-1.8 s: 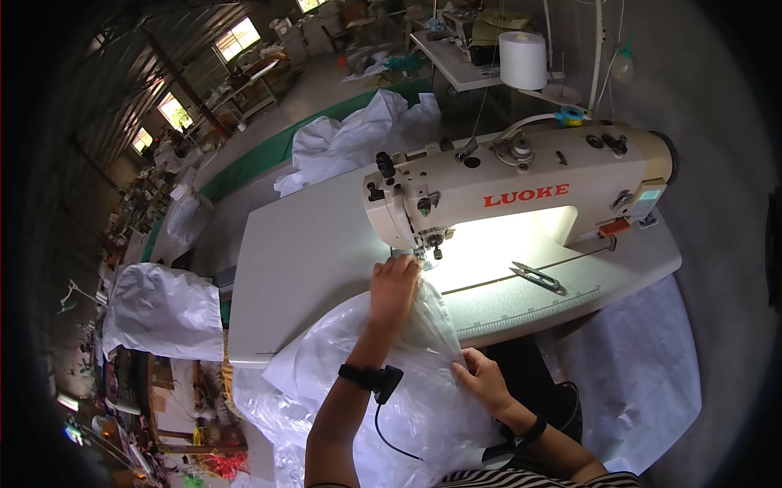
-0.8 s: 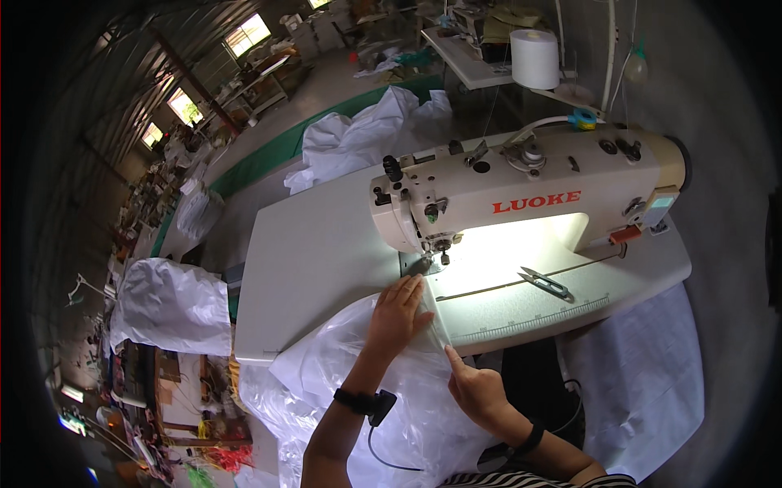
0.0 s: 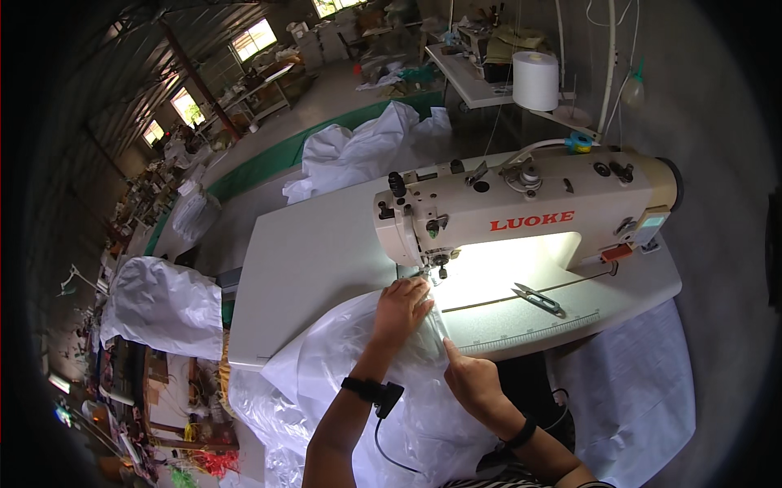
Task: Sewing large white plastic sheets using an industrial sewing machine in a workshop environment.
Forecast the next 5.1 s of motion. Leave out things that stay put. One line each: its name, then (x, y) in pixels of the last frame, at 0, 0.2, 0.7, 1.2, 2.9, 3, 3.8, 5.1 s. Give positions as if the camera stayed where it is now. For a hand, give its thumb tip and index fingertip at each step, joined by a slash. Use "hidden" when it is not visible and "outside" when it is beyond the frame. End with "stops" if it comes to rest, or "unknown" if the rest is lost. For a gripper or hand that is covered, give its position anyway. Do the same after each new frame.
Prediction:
large white plastic sheet with clear liner: (367, 390) (366, 390) (367, 388) (367, 389) (368, 382) (370, 381) (350, 332) (352, 378)
left hand: (431, 303)/(426, 287) (433, 303)/(431, 288) (421, 323)/(421, 304) (428, 333)/(426, 308) (307, 350)/(286, 334) (304, 350)/(286, 336) (305, 269)/(298, 260) (315, 365)/(302, 340)
right hand: (452, 367)/(449, 341) (452, 369)/(449, 344) (455, 366)/(450, 340) (460, 369)/(452, 344) (465, 415)/(472, 385) (465, 417)/(471, 386) (441, 359)/(441, 327) (468, 445)/(466, 445)

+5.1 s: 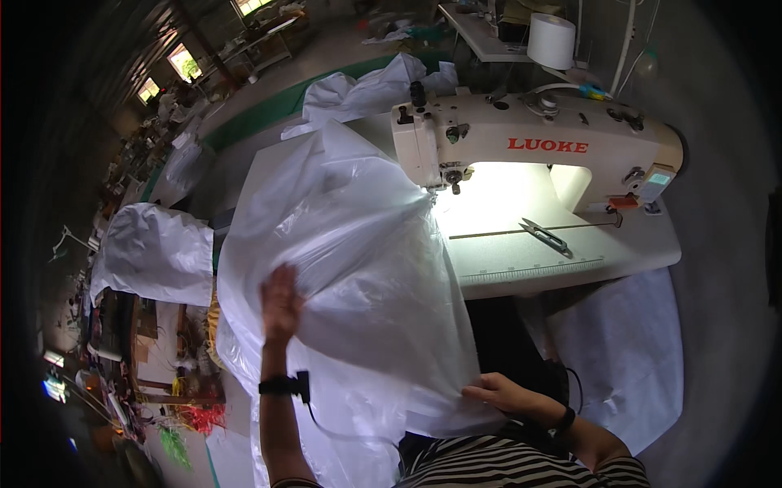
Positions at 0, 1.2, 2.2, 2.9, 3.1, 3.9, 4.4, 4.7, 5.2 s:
large white plastic sheet with clear liner: (348, 311) (349, 329) (354, 314) (342, 297) (346, 285) (349, 253) (349, 281) (352, 289) (348, 298)
left hand: (308, 298)/(297, 270) (441, 435)/(444, 430) (249, 336)/(251, 338) (317, 277)/(295, 257) (316, 252)/(299, 234) (309, 217)/(296, 195) (293, 259)/(287, 236) (387, 366)/(397, 341) (401, 358)/(392, 340)
right hand: (466, 390)/(462, 392) (474, 380)/(471, 362) (491, 409)/(491, 401) (475, 362)/(472, 331) (457, 350)/(452, 315) (457, 313)/(470, 275) (504, 383)/(503, 373) (492, 352)/(504, 326) (486, 369)/(486, 359)

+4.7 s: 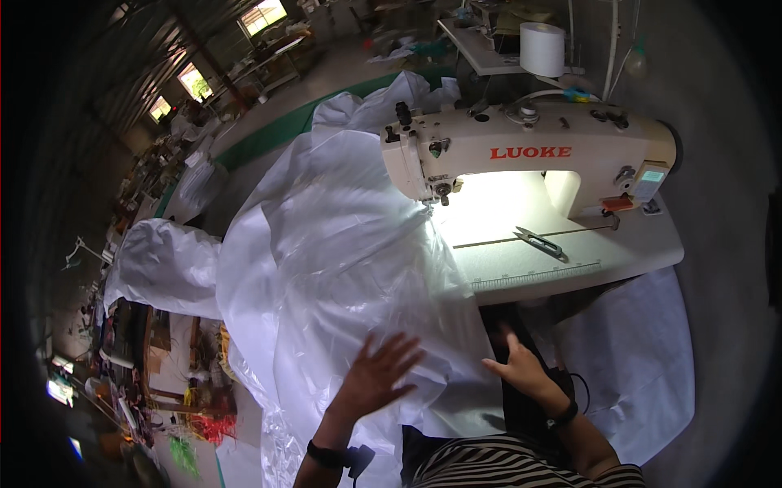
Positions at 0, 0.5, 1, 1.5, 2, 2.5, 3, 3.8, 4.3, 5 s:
large white plastic sheet with clear liner: (354, 299) (349, 307) (352, 296) (354, 293) (360, 294) (344, 286) (334, 276) (321, 266) stops
left hand: (387, 373)/(397, 348) (402, 365)/(393, 348) (457, 420)/(460, 415) (353, 365)/(346, 357) (318, 368)/(275, 363) (332, 369)/(327, 357) (247, 320)/(239, 311) (283, 252)/(267, 243) (346, 282)/(343, 257) (454, 340)/(458, 331)
right hand: (491, 360)/(504, 334) (486, 376)/(487, 367) (465, 379)/(457, 373) (455, 381)/(451, 379) (479, 354)/(502, 323) (461, 362)/(463, 335) (451, 350)/(447, 315) (446, 266)/(446, 247) (461, 291)/(457, 269) (456, 283)/(455, 261)

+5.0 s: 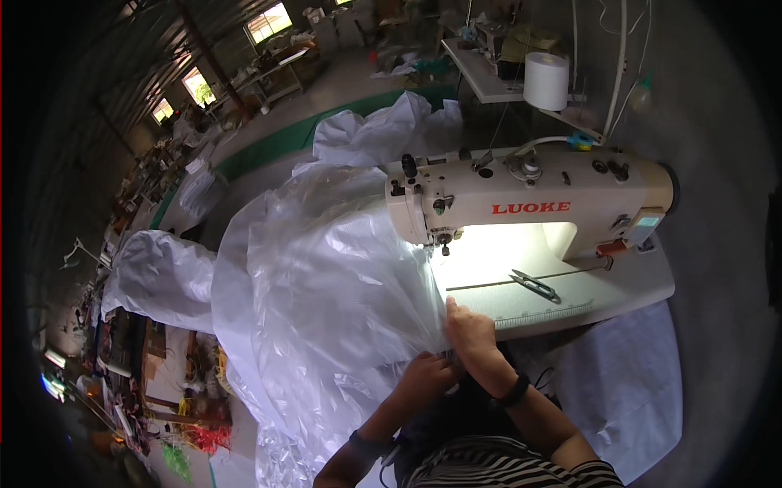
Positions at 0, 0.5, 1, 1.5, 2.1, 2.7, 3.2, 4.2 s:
left hand: (449, 373)/(453, 365) (346, 304)/(337, 280) (352, 267)/(346, 250) (424, 331)/(426, 311) (426, 292)/(424, 289) (425, 279)/(426, 276) (424, 295)/(432, 281) (429, 303)/(433, 292)
right hand: (453, 320)/(453, 298) (442, 326)/(440, 304) (444, 299)/(445, 285) (445, 291)/(452, 285) (445, 289)/(452, 287) (441, 285)/(452, 282) (445, 289)/(448, 290) (452, 298)/(456, 299)

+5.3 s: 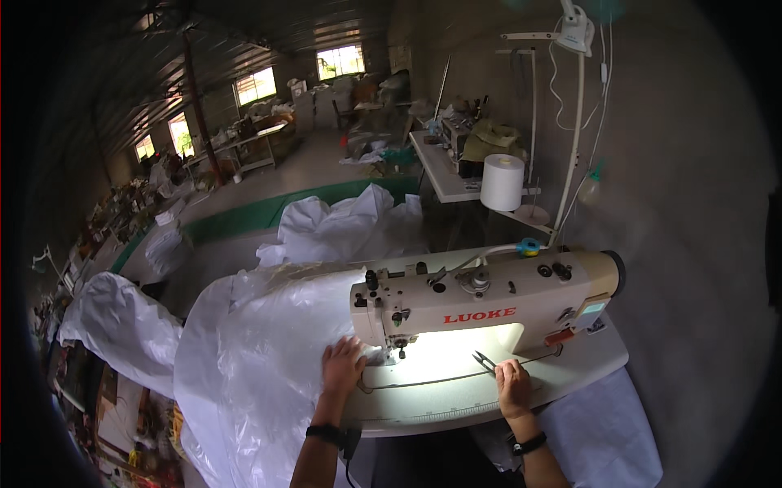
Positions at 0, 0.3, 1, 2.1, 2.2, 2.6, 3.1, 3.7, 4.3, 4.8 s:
large white plastic sheet with clear liner: (266, 372) (263, 381) (262, 386) (250, 409) (249, 409) (232, 417) (231, 382) (229, 404) (263, 390) (229, 425)
metal thread snips: (492, 367) (494, 370) (407, 379) (447, 378) stops
left hand: (364, 360)/(362, 346) (353, 361)/(347, 347) (333, 390)/(326, 378) (305, 447)/(300, 422) (292, 450)/(287, 427) (257, 457)/(255, 441) (242, 464)/(223, 453) (242, 440)/(207, 422) (216, 446)/(210, 444) (304, 466)/(298, 467)
right hand: (497, 371)/(500, 367) (492, 376)/(498, 368) (408, 386)/(416, 377) (368, 399)/(343, 398) (372, 397)/(343, 398) (335, 400)/(323, 393) (277, 68)/(274, 75) (312, 66)/(308, 75) (332, 72)/(329, 78) (331, 78)/(331, 85)

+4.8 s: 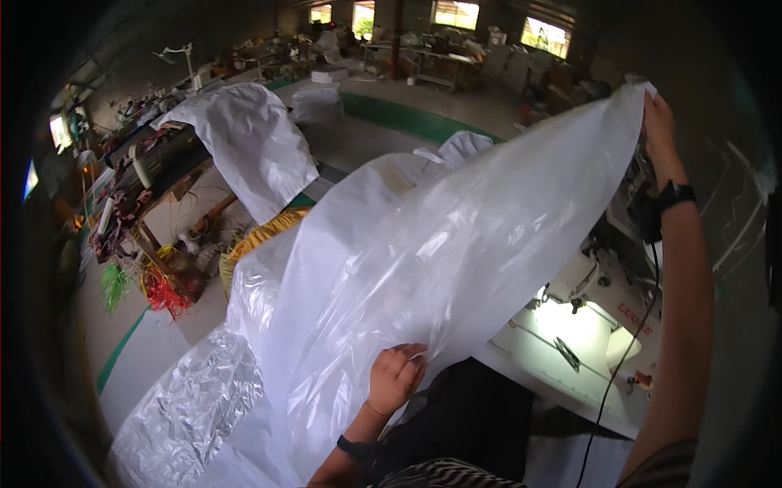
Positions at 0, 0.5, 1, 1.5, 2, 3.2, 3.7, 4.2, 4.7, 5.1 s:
large white plastic sheet with clear liner: (422, 281) (446, 277) (459, 271) (366, 109) (415, 275) (419, 302) (416, 300) (414, 303) (425, 290) (447, 299)
left hand: (419, 358)/(417, 357) (461, 364)/(459, 355) (450, 361)/(457, 350) (213, 304)/(217, 299) (423, 417)/(429, 412) (426, 312)/(425, 306) (424, 319)/(425, 308) (450, 396)/(469, 383) (519, 281)/(525, 263) (509, 274)/(514, 256)
right hand: (640, 87)/(633, 89) (641, 93)/(635, 96) (650, 104)/(644, 104) (643, 66)/(635, 57) (562, 304)/(568, 300) (463, 404)/(460, 400) (464, 403)/(462, 399) (462, 393)/(476, 379) (469, 383)/(463, 385) (480, 400)/(479, 401)

